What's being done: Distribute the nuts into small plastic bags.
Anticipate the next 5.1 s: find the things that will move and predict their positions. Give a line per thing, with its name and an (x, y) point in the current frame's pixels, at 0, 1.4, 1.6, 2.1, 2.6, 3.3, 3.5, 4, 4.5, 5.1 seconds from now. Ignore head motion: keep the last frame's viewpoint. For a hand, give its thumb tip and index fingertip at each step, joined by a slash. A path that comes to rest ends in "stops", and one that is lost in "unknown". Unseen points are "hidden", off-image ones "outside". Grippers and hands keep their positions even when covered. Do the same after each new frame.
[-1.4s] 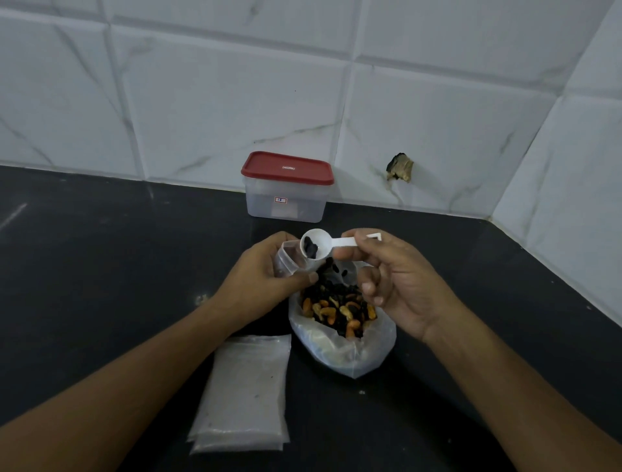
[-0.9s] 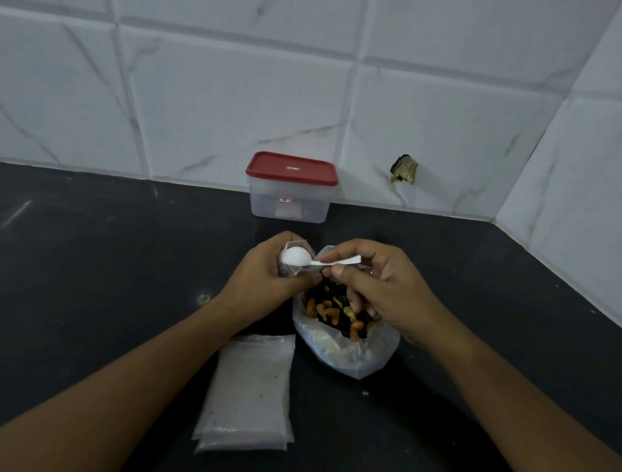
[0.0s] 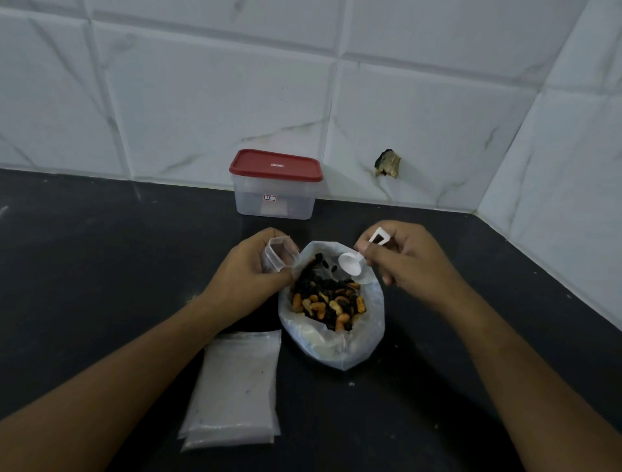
white plastic measuring spoon: (360, 256) (358, 265) (359, 265) (353, 269) (345, 271) (339, 270) (344, 262) (302, 253) (309, 245) (346, 249)
right hand: (365, 244)/(359, 251) (364, 249)/(357, 256) (363, 249)/(358, 257) (358, 249)/(353, 258) (351, 251)/(346, 259) (349, 249)/(342, 260) (357, 242)/(348, 252) (321, 248)/(311, 248) (329, 247)/(318, 241) (358, 247)/(353, 244)

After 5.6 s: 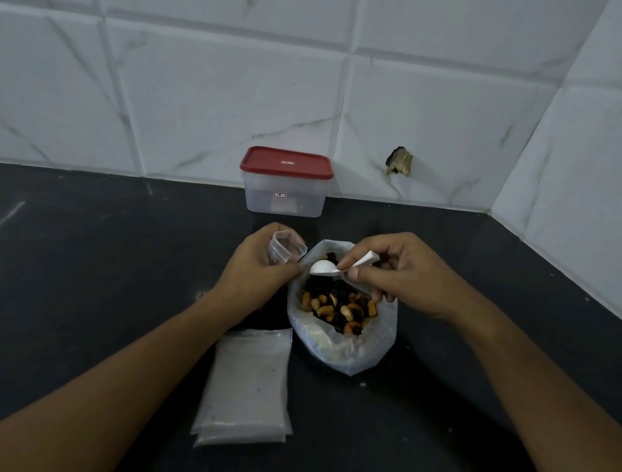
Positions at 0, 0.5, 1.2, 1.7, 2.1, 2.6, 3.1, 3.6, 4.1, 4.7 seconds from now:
white plastic measuring spoon: (338, 268) (347, 282) (347, 273) (352, 278) (362, 257) (312, 251) (333, 233) (360, 279) stops
small clear zip bag: (286, 250) (285, 251) (286, 250) (286, 250) (286, 250) (288, 255) (290, 252) (282, 253) (277, 266) (260, 208)
left hand: (299, 266)/(301, 247) (295, 267)/(300, 248) (296, 266)/(301, 248) (294, 268)/(300, 249) (302, 266)/(303, 249) (318, 265)/(308, 251) (313, 267)/(305, 250) (318, 250)/(306, 242) (278, 233)/(287, 243) (210, 181)/(222, 188)
right hand: (355, 269)/(343, 267) (366, 286)/(351, 285) (357, 264)/(346, 268) (361, 260)/(349, 270) (377, 243)/(363, 248) (333, 250)/(318, 243) (354, 235)/(338, 230) (359, 260)/(375, 272) (368, 222)/(376, 233) (278, 196)/(278, 198)

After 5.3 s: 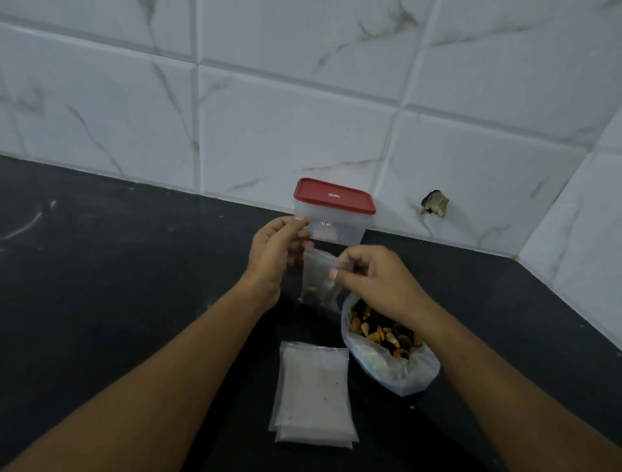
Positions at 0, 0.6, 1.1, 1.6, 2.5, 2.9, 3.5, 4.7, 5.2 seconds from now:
small clear zip bag: (322, 278) (332, 234) (335, 238) (338, 238) (394, 254) (391, 252) (368, 271) (360, 278) (362, 284)
left hand: (305, 218)/(310, 224) (323, 224)/(326, 226) (324, 228)/(327, 229) (325, 228)/(328, 230) (365, 278)/(365, 266) (356, 268)/(362, 257) (354, 251)/(356, 250) (359, 259)/(364, 253) (361, 261)/(362, 261)
right hand: (331, 274)/(332, 279) (348, 277)/(351, 273) (352, 275)/(357, 273) (358, 276)/(361, 277) (406, 245)/(403, 245) (408, 243)/(406, 242) (386, 252)/(385, 249) (375, 260)/(376, 254) (373, 261)/(375, 260)

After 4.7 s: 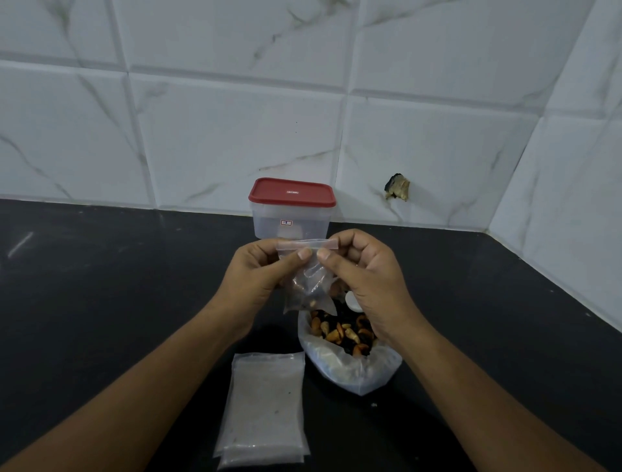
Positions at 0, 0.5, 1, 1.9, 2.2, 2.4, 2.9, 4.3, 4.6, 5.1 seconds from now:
small clear zip bag: (309, 276) (312, 283) (320, 279) (317, 276) (315, 277) (312, 279) (313, 280) (323, 279) (316, 266) (304, 277)
left hand: (304, 257)/(311, 249) (307, 259)/(312, 258) (303, 254)/(305, 256) (302, 249)/(307, 257) (304, 253)/(309, 248) (303, 253)/(308, 252) (305, 255)/(310, 251) (309, 256)/(309, 258) (302, 242)/(294, 252) (308, 253)/(310, 258)
right hand: (323, 255)/(323, 249) (321, 257)/(322, 255) (322, 257)/(324, 249) (329, 252)/(330, 253) (327, 253)/(328, 255) (323, 254)/(325, 256) (323, 256)/(325, 255) (321, 259)/(322, 258) (335, 250)/(335, 247) (325, 256)/(323, 256)

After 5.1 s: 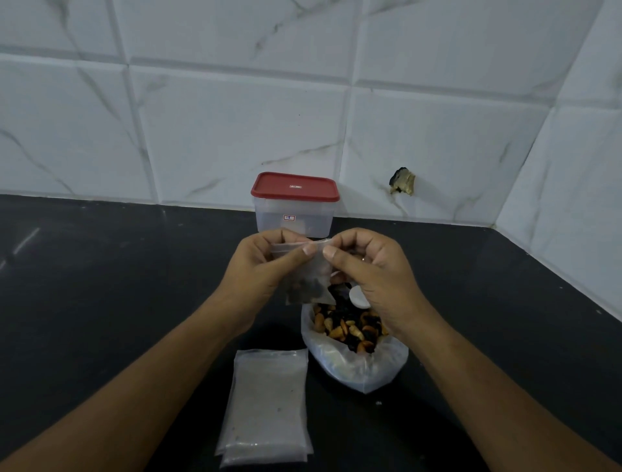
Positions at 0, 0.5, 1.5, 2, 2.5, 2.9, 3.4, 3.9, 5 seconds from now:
small clear zip bag: (307, 272) (322, 261) (319, 260) (257, 263) (230, 281) (230, 279) (232, 271) stops
small clear zip bag: (266, 402) (266, 402) (266, 402) (266, 402) (270, 403) (274, 379) (276, 323) (280, 297) (309, 263)
left hand: (311, 248)/(314, 253) (294, 236)/(295, 243) (287, 231)/(291, 237) (250, 217)/(255, 222) (226, 237)/(233, 237) (222, 242)/(221, 235) (215, 257)/(229, 236) (228, 225)/(224, 204) (310, 254)/(310, 264)
right hand: (329, 251)/(326, 252) (347, 236)/(344, 237) (344, 240)/(339, 238) (304, 278)/(303, 278) (271, 361)/(278, 357) (276, 330)/(279, 332) (305, 289)/(290, 295) (314, 276)/(300, 266) (320, 264)/(313, 255)

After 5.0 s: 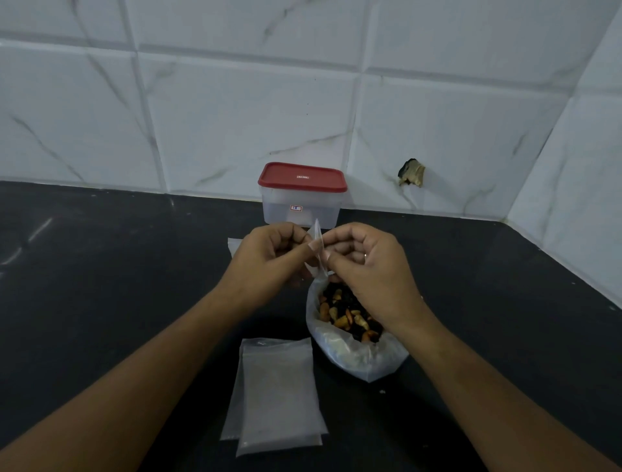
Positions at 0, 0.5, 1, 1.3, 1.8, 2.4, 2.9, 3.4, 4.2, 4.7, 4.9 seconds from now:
white plastic measuring spoon: (380, 290) (380, 290) (380, 290) (380, 290) (380, 290) (380, 290) (380, 290) (384, 290) (362, 270) (387, 256) (390, 264)
small clear zip bag: (315, 251) (325, 248) (324, 248) (318, 247) (315, 255) (310, 261) (303, 254) (311, 263) (315, 268) stops
left hand: (316, 243)/(316, 253) (311, 246)/(313, 257) (318, 253)/(320, 264) (310, 256)/(312, 219) (324, 280)/(326, 224) (337, 285)/(333, 233) (330, 272)/(322, 235) (334, 275)/(326, 252) (340, 280)/(331, 255) stops
right hand: (326, 253)/(320, 244) (345, 251)/(349, 249) (327, 252)/(322, 245) (335, 242)/(332, 246) (334, 254)/(323, 255) (321, 252)/(315, 250) (352, 222)/(345, 237) (389, 288)/(413, 290) (360, 261)/(359, 247) (385, 243)/(384, 249) (387, 246)/(386, 255)

